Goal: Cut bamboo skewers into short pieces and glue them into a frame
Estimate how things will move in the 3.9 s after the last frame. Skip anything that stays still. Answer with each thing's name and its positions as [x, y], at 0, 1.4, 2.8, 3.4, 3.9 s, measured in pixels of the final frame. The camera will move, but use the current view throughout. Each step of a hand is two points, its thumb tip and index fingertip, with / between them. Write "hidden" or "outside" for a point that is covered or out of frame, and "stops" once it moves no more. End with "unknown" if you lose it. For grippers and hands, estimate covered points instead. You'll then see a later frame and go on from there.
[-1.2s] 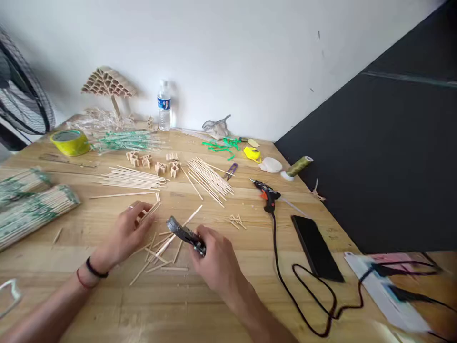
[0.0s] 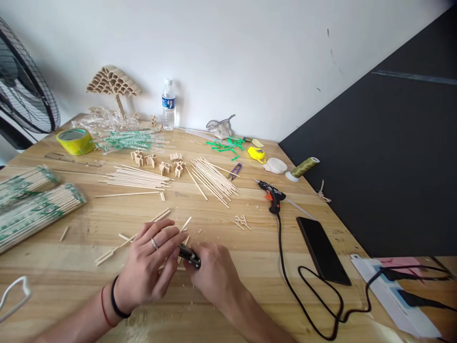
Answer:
grey metal cutting pliers: [184, 252] [230, 216] [217, 229] [221, 227] [227, 220]
bamboo stick measuring template: [131, 239] [150, 223] [163, 244] [167, 247] [164, 237]
short bamboo skewer: [184, 227] [197, 229] [190, 234] [190, 235] [180, 231]
left hand: [173, 249]/[189, 238] [158, 216]/[154, 210] [178, 238]/[183, 243] [175, 247]/[186, 246] [171, 233]/[177, 234]
right hand: [187, 260]/[185, 257] [206, 222]/[204, 230] [193, 237]/[194, 235] [196, 236]/[197, 234] [206, 225]/[202, 231]

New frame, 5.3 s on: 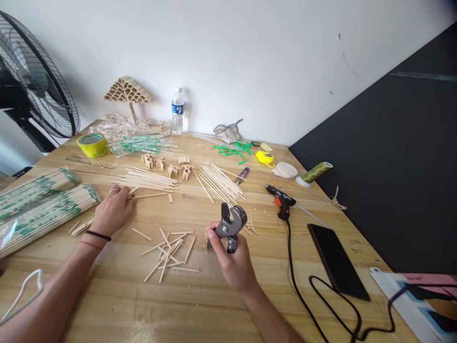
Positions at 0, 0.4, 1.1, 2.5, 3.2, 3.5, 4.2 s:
grey metal cutting pliers: [230, 225] [231, 223] [237, 220] [261, 213] [262, 212] [236, 227] [203, 250]
bamboo stick measuring template: [107, 212] [120, 210] [159, 229] [167, 235] [161, 233] [162, 236] [166, 249]
long bamboo skewer: [141, 196] [145, 203] [192, 228] [203, 225] [202, 217] [219, 217] [233, 234]
left hand: [135, 197]/[131, 199] [143, 201]/[140, 208] [173, 230]/[179, 234] [180, 236]/[190, 227] [176, 229]/[183, 230] [172, 235]/[185, 228] [176, 251]/[195, 239]
right hand: [210, 229]/[208, 238] [210, 229]/[208, 237] [211, 227]/[209, 228] [234, 212]/[238, 213] [236, 212]/[234, 212] [224, 225]/[223, 220] [204, 243]/[199, 231]

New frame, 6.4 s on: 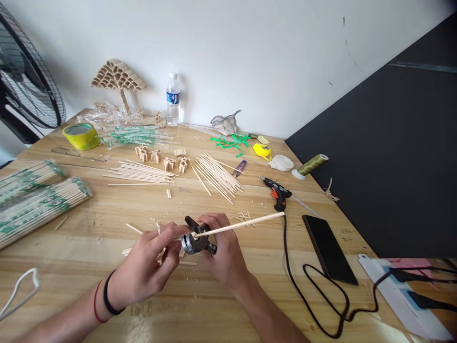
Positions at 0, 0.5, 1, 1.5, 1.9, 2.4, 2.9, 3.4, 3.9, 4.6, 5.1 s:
grey metal cutting pliers: [196, 239] [196, 241] [196, 241] [198, 241] [196, 240] [196, 233] [200, 230] [188, 232] [183, 236] stops
bamboo stick measuring template: [161, 243] [161, 242] [161, 242] [159, 242] [160, 242] [159, 244] [149, 217] [137, 219] [135, 223] stops
long bamboo skewer: [231, 227] [233, 229] [233, 230] [231, 226] [229, 225] [228, 219] [210, 211] [196, 208] [187, 203] stops
left hand: [175, 243]/[191, 236] [175, 242]/[193, 238] [174, 243]/[193, 238] [173, 241]/[192, 234] [173, 241]/[191, 233] [174, 241]/[185, 247] [164, 211]/[170, 205] [158, 215]/[171, 197] [178, 242]/[188, 221] [178, 237]/[188, 221] [177, 236]/[188, 220]
right hand: [200, 238]/[194, 226] [199, 238]/[194, 226] [200, 238]/[194, 225] [201, 237]/[195, 225] [200, 237]/[195, 224] [200, 236]/[198, 236] [205, 236]/[210, 242] [199, 244]/[199, 242] [187, 242]/[189, 237] [186, 246]/[184, 245] [182, 245]/[185, 249]

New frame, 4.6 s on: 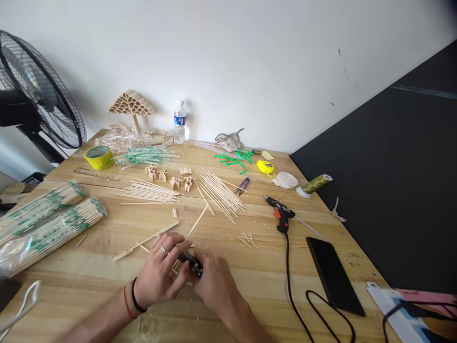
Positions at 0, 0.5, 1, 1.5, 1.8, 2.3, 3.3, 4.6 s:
grey metal cutting pliers: [189, 261] [188, 260] [187, 251] [212, 237] [229, 232] [227, 230] [230, 230] [204, 241]
bamboo stick measuring template: [146, 241] [146, 241] [146, 241] [146, 241] [146, 241] [147, 238] [174, 257] [158, 248]
long bamboo skewer: [193, 229] [192, 228] [178, 222] [191, 232] [198, 245] [194, 247] [198, 244] [184, 226]
left hand: [184, 261]/[193, 246] [183, 259]/[193, 245] [180, 248]/[188, 232] [177, 243]/[185, 246] [181, 247]/[189, 241] [170, 230]/[170, 232] [187, 257]/[196, 252] [173, 239]/[175, 243]
right hand: [191, 266]/[189, 265] [188, 265]/[190, 269] [193, 259]/[195, 258] [197, 242]/[194, 247] [209, 232]/[208, 239] [207, 233]/[206, 239] [207, 236]/[205, 238] [214, 249]/[205, 231]

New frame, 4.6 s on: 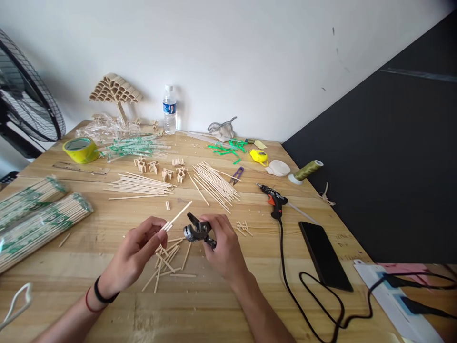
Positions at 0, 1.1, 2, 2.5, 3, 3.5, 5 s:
grey metal cutting pliers: [198, 232] [185, 246] [184, 252] [185, 242] [185, 240] [182, 248] [183, 251]
bamboo stick measuring template: [149, 242] [155, 255] [154, 257] [154, 250] [153, 251] [153, 258] [133, 244]
long bamboo skewer: [176, 217] [192, 237] [193, 242] [191, 231] [190, 232] [191, 239] [180, 229]
left hand: [165, 231]/[167, 235] [169, 249]/[181, 244] [166, 252]/[179, 247] [170, 245]/[174, 251] [170, 244]/[173, 250] [166, 249]/[179, 246] [178, 250]/[191, 237]
right hand: [208, 239]/[199, 221] [197, 248]/[188, 235] [195, 248]/[189, 239] [194, 248]/[193, 248] [199, 248]/[192, 238] [193, 249]/[189, 237] [186, 257]/[187, 251]

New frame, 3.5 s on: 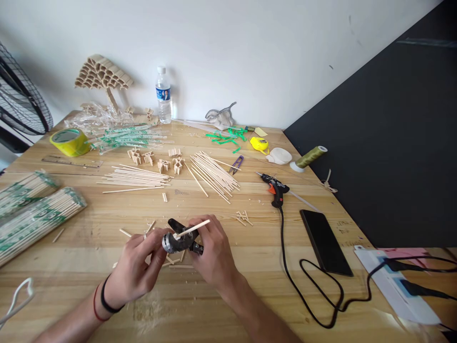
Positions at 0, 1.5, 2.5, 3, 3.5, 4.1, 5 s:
grey metal cutting pliers: [180, 240] [180, 243] [178, 248] [179, 239] [187, 226] [212, 216] [228, 211]
bamboo stick measuring template: [149, 252] [128, 238] [128, 238] [128, 238] [128, 238] [128, 238] [148, 231]
long bamboo skewer: [189, 231] [177, 222] [176, 224] [174, 215] [180, 220] [188, 226] [188, 221]
left hand: [162, 243]/[175, 239] [175, 243]/[187, 229] [178, 257]/[183, 231] [169, 247]/[180, 224] [150, 215]/[157, 210] [178, 238]/[189, 235] [168, 226]/[171, 228]
right hand: [192, 240]/[186, 229] [184, 249]/[185, 243] [178, 253]/[180, 248] [186, 247]/[186, 241] [188, 234]/[193, 241] [194, 218]/[192, 225] [201, 217]/[198, 219]

